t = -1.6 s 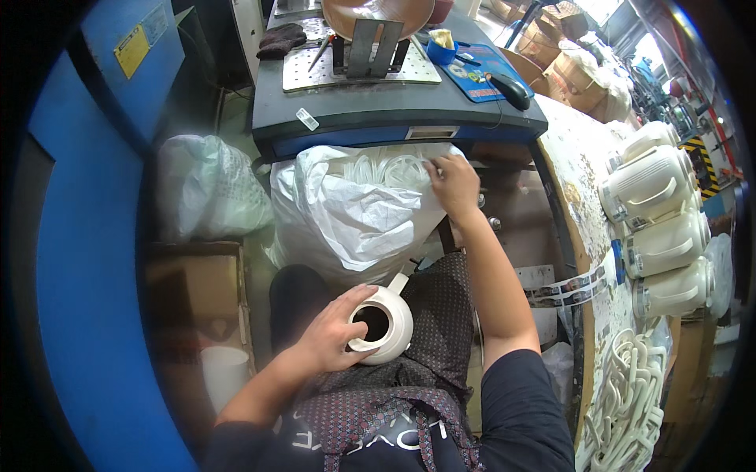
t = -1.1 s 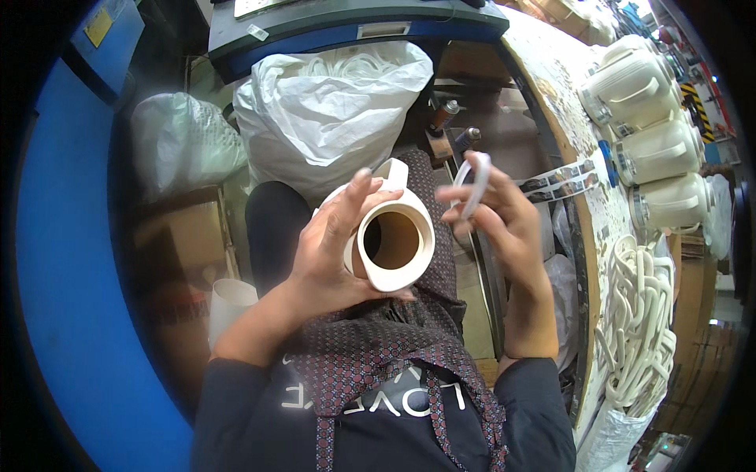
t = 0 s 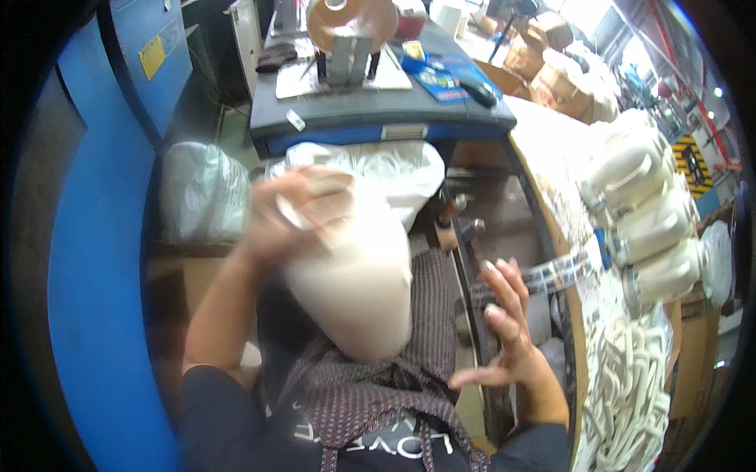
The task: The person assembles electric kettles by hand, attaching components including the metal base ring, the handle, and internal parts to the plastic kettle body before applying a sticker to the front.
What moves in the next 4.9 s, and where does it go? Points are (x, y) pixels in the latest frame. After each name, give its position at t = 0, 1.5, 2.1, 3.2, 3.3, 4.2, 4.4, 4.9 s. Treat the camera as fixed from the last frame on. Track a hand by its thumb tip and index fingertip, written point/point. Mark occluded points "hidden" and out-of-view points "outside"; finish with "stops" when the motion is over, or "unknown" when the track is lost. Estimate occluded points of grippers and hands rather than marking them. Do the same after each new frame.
cream plastic kettle body: (348, 269) (357, 11) (347, 27) stops
cream plastic kettle body: (352, 21) (220, 154) (335, 300) (336, 258) (335, 258) (326, 281) (335, 288) (339, 283)
chrome and cream base ring: hidden hidden hidden (573, 444) (560, 428) (433, 285) (445, 295) (450, 291)
left hand: (339, 241)/(335, 208) (232, 239)/(223, 221) (235, 225)/(266, 217) (233, 208)/(254, 201) (231, 212)/(254, 204) (220, 266)/(245, 252) (222, 267)/(246, 254) (214, 263)/(235, 252)
right hand: (450, 376)/(467, 304) (397, 27)/(420, 10) (424, 329)/(420, 311) (579, 454)/(606, 433) (571, 440)/(596, 418) (410, 335)/(459, 292) (417, 338)/(458, 301) (451, 319)/(467, 281)

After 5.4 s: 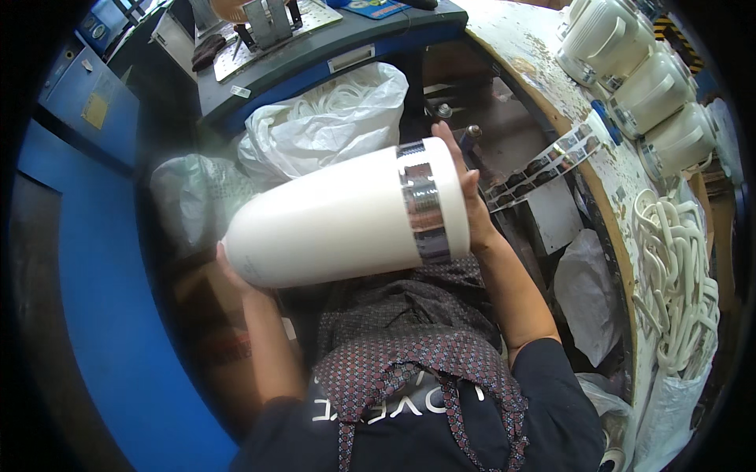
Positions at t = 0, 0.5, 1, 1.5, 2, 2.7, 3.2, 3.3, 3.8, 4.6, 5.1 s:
cream plastic kettle body: (325, 221) (350, 199) (561, 265) (398, 234) (378, 274) (362, 269) (416, 256) (422, 253) (405, 265) (635, 136) (685, 146)
chrome and cream base ring: (432, 201) (460, 173) hidden hidden hidden (381, 227) hidden hidden hidden (544, 159) (643, 161)
cream U-shaped plastic handle: hidden hidden hidden (656, 203) (349, 326) (350, 150) (347, 160) (355, 150) (351, 158) (695, 204) hidden
left hand: (215, 246)/(238, 221) (219, 237)/(230, 213) (302, 372)/(281, 289) (394, 253)/(409, 204) (389, 313)/(363, 289) (378, 358)/(345, 308) (336, 227)/(336, 198) (345, 222)/(342, 192) (347, 220)/(365, 218) (381, 239)/(385, 246) (382, 242)/(382, 243)
right hand: (486, 166)/(444, 126) (468, 169)/(461, 177) (444, 188)/(428, 195) (648, 220)/(647, 220) (410, 252)/(417, 227) (396, 196)/(397, 211) (422, 184)/(415, 165) (421, 211)/(402, 197) (404, 298)/(385, 258) (679, 189)/(672, 187) (653, 140)/(674, 144)

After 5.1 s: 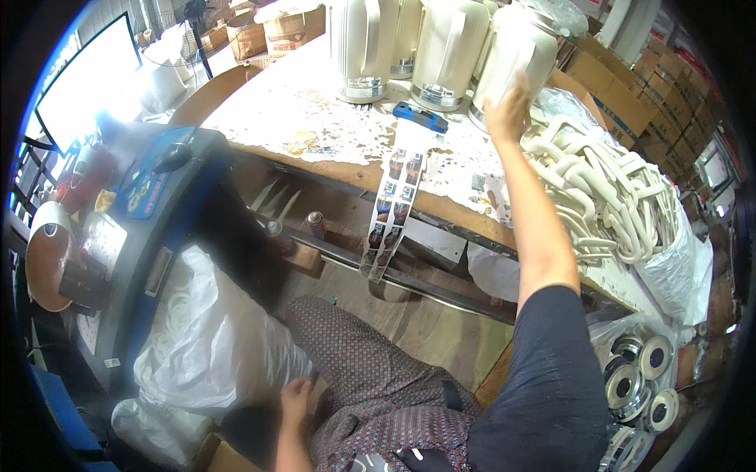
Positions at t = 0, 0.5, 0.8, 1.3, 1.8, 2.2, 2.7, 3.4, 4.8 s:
cream plastic kettle body: outside outside outside outside outside (251, 425) (259, 420) (265, 418) outside
printed label sticker: hidden (425, 162) hidden hidden hidden (310, 409) (335, 451) (336, 444) hidden
left hand: (309, 384)/(310, 382) (317, 383)/(315, 381) (326, 394)/(320, 384) outside outside (311, 454)/(293, 444) (335, 468)/(321, 462) (323, 453)/(318, 461) outside/(219, 406)
right hand: (479, 94)/(504, 78) (419, 156)/(422, 146) (428, 169)/(426, 158) (365, 288)/(360, 284) (242, 424)/(219, 392) (340, 420)/(308, 408) (347, 440)/(347, 436) (348, 432)/(347, 429) outside

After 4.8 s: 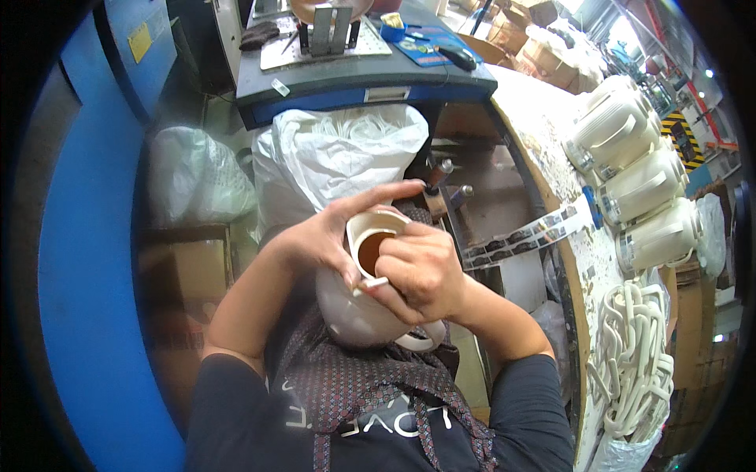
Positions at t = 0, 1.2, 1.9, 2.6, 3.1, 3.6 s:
cream plastic kettle body: (331, 9) (331, 9) (331, 9) (331, 9) (331, 9) outside
cream plastic kettle body: (369, 281) (352, 260) (395, 278) (388, 280) (349, 202) outside
white gasket ring: hidden (426, 150) (438, 273) hidden hidden hidden
left hand: (353, 303)/(415, 185) (349, 283)/(339, 269) (411, 324)/(403, 277) (416, 320)/(408, 253) (271, 101)/(296, 112) (276, 5)/(274, 2)
right hand: (366, 288)/(391, 278) (420, 161)/(420, 166) (442, 279)/(436, 269) (423, 316)/(418, 309) (437, 266)/(432, 228) (451, 9)/(452, 9)

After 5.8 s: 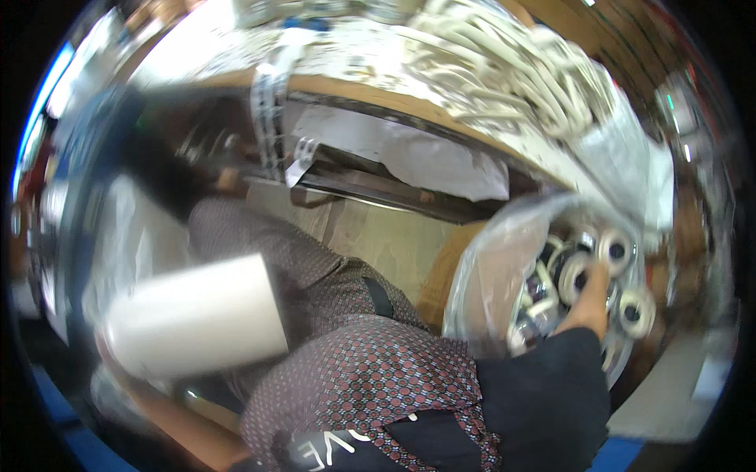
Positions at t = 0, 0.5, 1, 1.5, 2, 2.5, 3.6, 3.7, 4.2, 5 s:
cream plastic kettle body: (195, 319) (179, 338) (169, 368) (180, 322) (156, 363) (128, 364) (108, 347) (109, 339) (156, 328) (177, 334)
chrome and cream base ring: hidden (557, 179) (281, 253) (286, 227) (179, 273) (159, 244) (153, 258) (159, 243) (229, 267) hidden
left hand: (99, 341)/(112, 323) (99, 379)/(101, 355) (134, 447)/(126, 419) (139, 392)/(132, 378) (157, 414)/(152, 393) (133, 403)/(125, 386) (108, 451)/(88, 406) (104, 450)/(86, 407) unknown
right hand: (586, 245)/(596, 240) (555, 136)/(557, 134) (299, 275)/(276, 217) (288, 250)/(283, 195) (235, 326)/(173, 251) (217, 322)/(161, 216) (164, 249)/(156, 202) (169, 253)/(160, 202) (215, 214)/(216, 204) (216, 375)/(197, 347)

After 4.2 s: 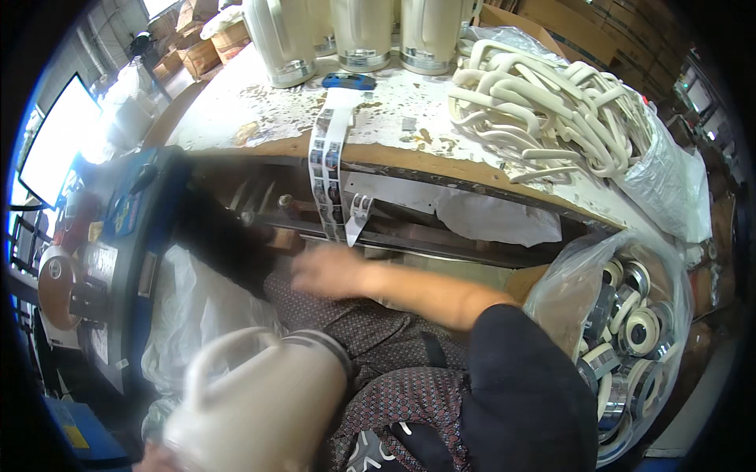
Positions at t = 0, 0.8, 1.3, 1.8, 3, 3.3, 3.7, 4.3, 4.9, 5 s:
cream plastic kettle body: (260, 407) (271, 393) (238, 421) (250, 412) (238, 437) (260, 408) (211, 369) (421, 16) (412, 16) (412, 16)
chrome and cream base ring: (321, 347) hidden hidden hidden hidden hidden (315, 368) (414, 80) (402, 66) (402, 66)
cream U-shaped plastic handle: hidden (272, 447) (201, 297) (210, 374) (188, 345) (197, 329) (147, 471) hidden hidden hidden
left hand: outside (265, 408)/(245, 389) (293, 438)/(266, 444) (338, 454)/(296, 448) (250, 399)/(238, 378) (227, 395)/(239, 377) (180, 359)/(180, 339) (319, 372)/(313, 363) stops
right hand: (301, 281)/(300, 268) (307, 437)/(292, 415) (248, 324)/(275, 347) (259, 366)/(247, 354) (280, 399)/(271, 397) (297, 420)/(273, 419) (249, 321)/(247, 321) (428, 27)/(446, 33) (346, 120)/(348, 104) (349, 117)/(352, 104)

